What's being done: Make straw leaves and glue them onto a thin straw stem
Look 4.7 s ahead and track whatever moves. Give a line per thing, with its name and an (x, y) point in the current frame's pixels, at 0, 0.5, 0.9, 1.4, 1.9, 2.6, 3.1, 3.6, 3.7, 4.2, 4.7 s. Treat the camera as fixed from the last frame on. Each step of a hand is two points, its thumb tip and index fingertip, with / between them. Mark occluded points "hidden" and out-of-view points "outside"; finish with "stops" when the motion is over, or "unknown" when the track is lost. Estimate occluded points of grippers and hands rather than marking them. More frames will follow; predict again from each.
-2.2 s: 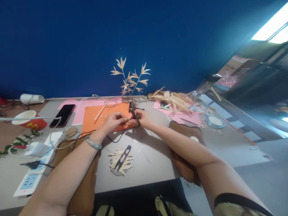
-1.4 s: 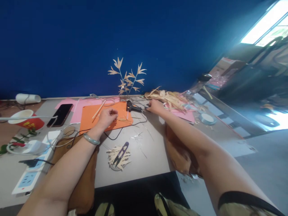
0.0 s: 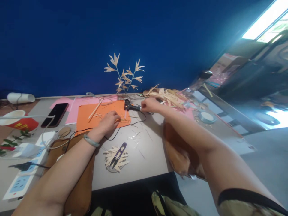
black hot glue gun: (130, 106) (130, 106) (130, 106) (130, 106) (130, 106) (130, 106) (129, 103) (133, 102) (134, 102) stops
thin straw strip: (123, 119) (122, 119) (120, 118) (119, 117) (115, 116) (119, 117) (119, 116) (121, 118) (121, 118) (118, 117) (119, 113)
left hand: (118, 121)/(120, 122) (117, 120)/(118, 122) (112, 118)/(114, 120) (111, 117)/(113, 120) (111, 117)/(112, 119) (114, 117)/(116, 115) (113, 117)/(114, 119) (115, 118)/(117, 120) (115, 118)/(117, 118) (113, 115)/(114, 114) (117, 113)/(118, 114)
right hand: (142, 111)/(143, 110) (139, 113)/(139, 112) (133, 125)/(133, 125) (126, 116)/(126, 117) (118, 115)/(118, 113) (126, 113)/(126, 113) (132, 109)/(132, 105) (135, 105)/(133, 104) (131, 108)/(128, 107) (125, 113)/(125, 114) (123, 110)/(122, 112)

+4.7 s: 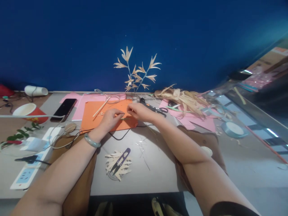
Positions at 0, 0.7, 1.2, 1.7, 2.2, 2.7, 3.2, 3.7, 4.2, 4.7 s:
right hand: (129, 112)/(128, 113) (126, 108)/(127, 110) (122, 114)/(123, 116) (124, 113)/(123, 115) (123, 113)/(124, 114) (123, 114)/(123, 116) (123, 111)/(125, 113) stops

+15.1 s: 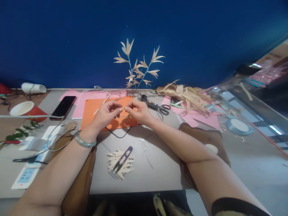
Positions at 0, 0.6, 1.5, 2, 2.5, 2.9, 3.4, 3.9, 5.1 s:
left hand: (123, 109)/(120, 108) (122, 109)/(121, 110) (123, 109)/(119, 111) (122, 110)/(114, 108) (122, 113)/(115, 109) (124, 114)/(118, 110) (124, 111)/(120, 106) (125, 114)/(121, 108) (125, 108)/(121, 109)

